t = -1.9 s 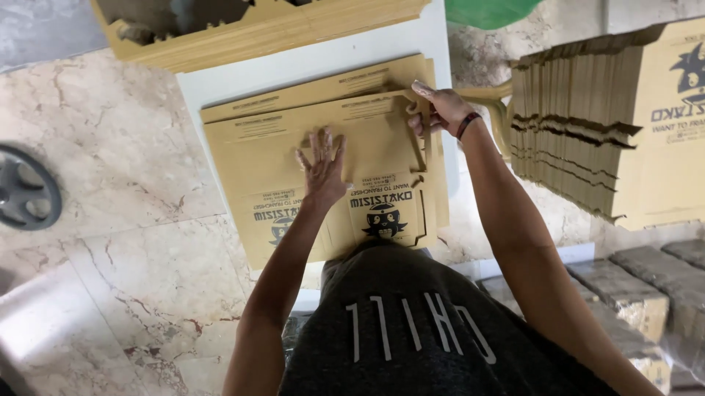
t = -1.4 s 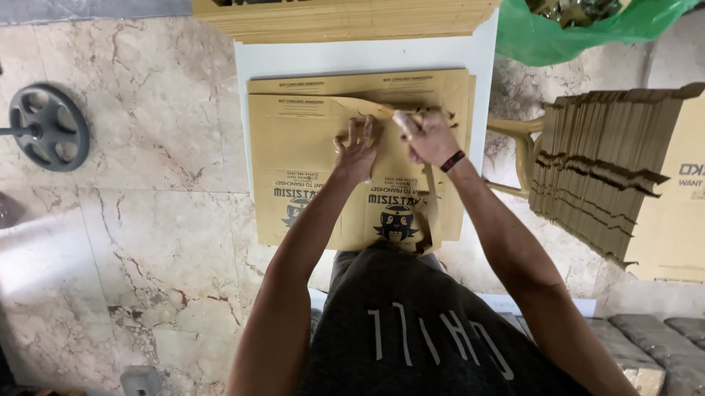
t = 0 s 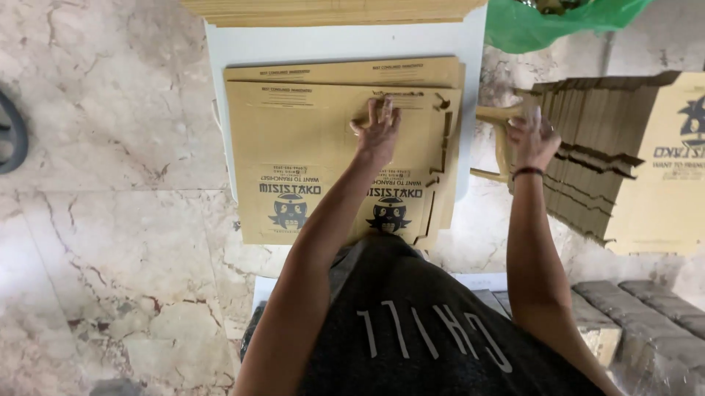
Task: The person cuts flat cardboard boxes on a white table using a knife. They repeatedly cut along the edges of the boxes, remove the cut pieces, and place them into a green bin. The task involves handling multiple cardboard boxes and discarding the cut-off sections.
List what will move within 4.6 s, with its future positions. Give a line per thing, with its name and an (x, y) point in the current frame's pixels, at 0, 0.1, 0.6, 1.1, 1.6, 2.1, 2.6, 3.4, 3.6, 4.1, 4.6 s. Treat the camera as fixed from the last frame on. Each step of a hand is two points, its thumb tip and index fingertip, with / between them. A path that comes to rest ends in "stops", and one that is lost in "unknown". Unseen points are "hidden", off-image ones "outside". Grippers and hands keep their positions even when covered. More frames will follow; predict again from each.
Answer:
printed die-cut cardboard sheets: (342, 163) (337, 163) (334, 154) (338, 165) (340, 166) (338, 167) (339, 156) (353, 153) (358, 153) (341, 159) (347, 154)
left hand: (374, 152)/(398, 113) (372, 149)/(397, 112) (309, 228)/(320, 199) (309, 215)/(333, 181) (313, 216)/(337, 183) (300, 214)/(329, 182) (269, 204)/(270, 209) (244, 179)/(272, 192) (256, 174)/(275, 190) (250, 171)/(276, 187) (268, 179)/(275, 183)
right hand: (538, 107)/(530, 113) (531, 150)/(526, 158) (337, 242)/(347, 227) (320, 236)/(327, 242) (294, 241)/(297, 243) (279, 244)/(276, 243) (267, 270)/(278, 273) (273, 194)/(294, 213) (257, 184)/(283, 188) (256, 167)/(273, 191) (259, 163)/(286, 181)

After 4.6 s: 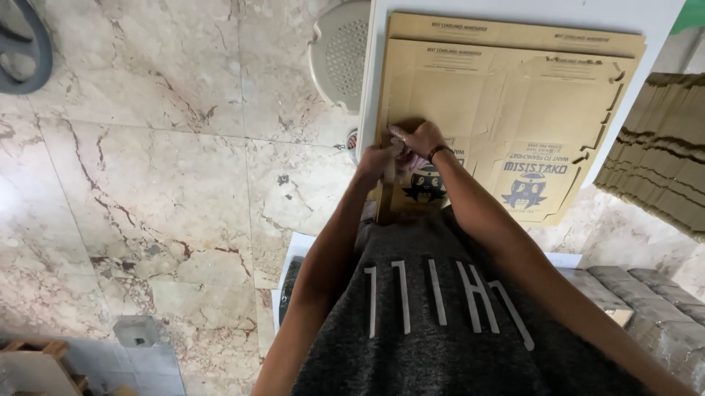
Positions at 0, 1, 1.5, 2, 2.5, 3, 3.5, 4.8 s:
printed die-cut cardboard sheets: (498, 132) (490, 133) (492, 137) (477, 127) (481, 134) (484, 140) (481, 137) (491, 129)
left hand: (400, 147)/(398, 151) (383, 121)/(399, 140) (397, 123)/(408, 135) (391, 197)/(395, 198) (380, 199)/(380, 188) (401, 197)/(388, 170) (455, 165)/(471, 131) (463, 136)/(461, 88)
right hand: (390, 128)/(410, 150) (375, 106)/(391, 114) (386, 109)/(394, 115) (491, 175)/(493, 194) (475, 180)/(477, 199) (471, 185)/(466, 193) (472, 180)/(468, 183) (481, 158)/(476, 173)

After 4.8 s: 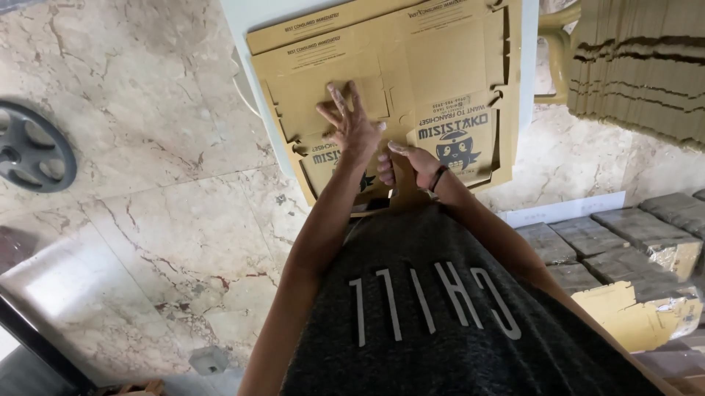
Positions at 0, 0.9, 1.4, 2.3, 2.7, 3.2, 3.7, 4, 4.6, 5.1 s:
left hand: (375, 124)/(350, 81) (359, 131)/(350, 84) (364, 131)/(359, 91) (394, 140)/(390, 145) (403, 115)/(401, 134) (395, 115)/(395, 127) (391, 116)/(403, 134) (374, 116)/(392, 127) (405, 108)/(411, 127) (415, 141)/(392, 148)
right hand: (385, 143)/(387, 158) (396, 135)/(393, 157) (391, 149)/(387, 161) (394, 173)/(413, 176) (398, 138)/(418, 143) (402, 123)/(414, 140) (395, 119)/(407, 117) (380, 121)/(409, 124) (384, 98)/(391, 95) (443, 141)/(452, 151)

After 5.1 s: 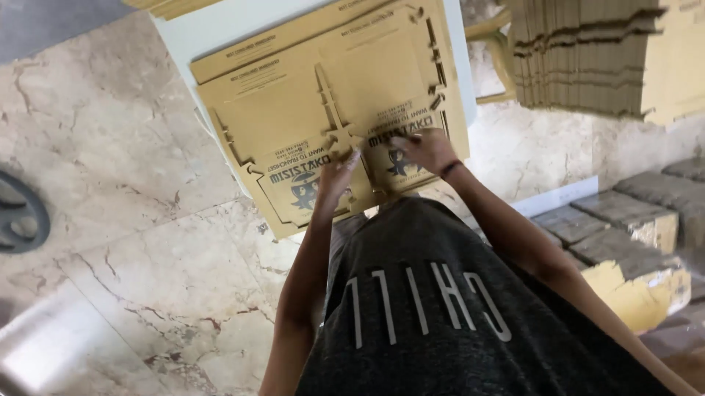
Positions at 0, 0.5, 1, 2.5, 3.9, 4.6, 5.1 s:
printed die-cut cardboard sheets: (336, 119) (339, 114) (340, 117) (314, 162) (336, 126) (331, 112) (340, 110)
left hand: (365, 143)/(350, 154) (365, 223)/(353, 205) (358, 213)/(352, 194) (264, 230)/(260, 214) (288, 232)/(270, 228) (350, 182)/(318, 162) (442, 139)/(415, 94)
right hand: (395, 141)/(407, 149) (434, 162)/(464, 166) (458, 156)/(496, 153) (402, 162)/(396, 156) (454, 156)/(461, 154) (451, 159)/(455, 154) (450, 154)/(459, 164)

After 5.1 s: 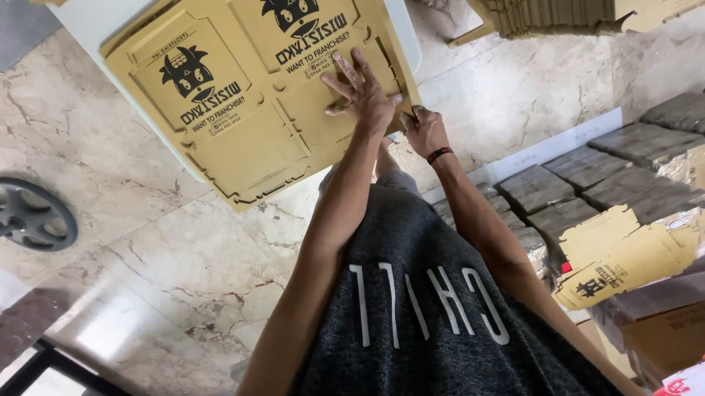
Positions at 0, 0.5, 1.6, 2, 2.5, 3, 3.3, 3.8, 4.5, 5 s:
printed die-cut cardboard sheets: (270, 82) (271, 84) (271, 79) (273, 79) (276, 83) (264, 101) (269, 100) (273, 108) (281, 105) (277, 103)
left hand: (394, 98)/(350, 51) (372, 121)/(359, 60) (385, 115)/(359, 59) (400, 132)/(364, 59) (356, 127)/(366, 87) (310, 136)/(353, 121) (319, 143)/(355, 140) (310, 143)/(355, 138) (304, 128)/(353, 119) (308, 131)/(353, 119)
right hand: (403, 114)/(413, 125) (403, 120)/(407, 113) (394, 104)/(406, 125) (390, 115)/(403, 134) (384, 118)/(383, 126) (374, 144)/(374, 158) (330, 159)/(328, 176) (326, 156)/(324, 179) (309, 160)/(317, 163) (312, 156)/(317, 173)

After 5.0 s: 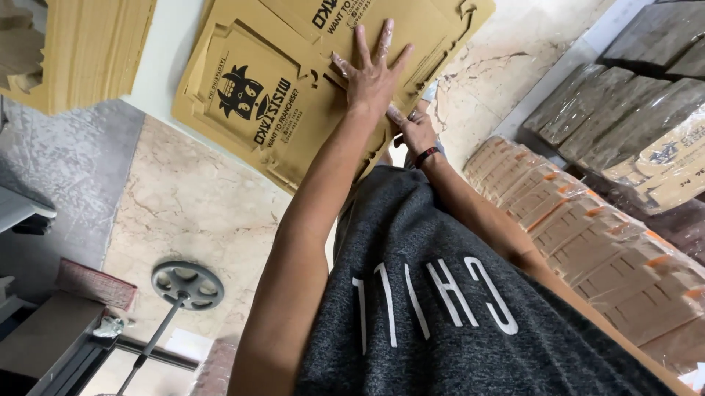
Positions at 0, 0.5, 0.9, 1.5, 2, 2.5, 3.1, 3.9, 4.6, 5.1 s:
printed die-cut cardboard sheets: (331, 75) (329, 79) (327, 70) (323, 71) (324, 72) (324, 67) (314, 63) (336, 44) (332, 46) (312, 50)
left hand: (371, 88)/(412, 48) (375, 77)/(416, 51) (375, 86)/(411, 41) (376, 76)/(412, 39) (360, 86)/(402, 46) (358, 81)/(403, 44) (464, 86)/(447, 40) outside outside (394, 9)/outside
right hand: (387, 111)/(399, 126) (387, 110)/(393, 122) (388, 104)/(403, 128) (387, 111)/(406, 138) (424, 72)/(410, 85) (470, 24)/(454, 37) outside (463, 0)/outside outside outside

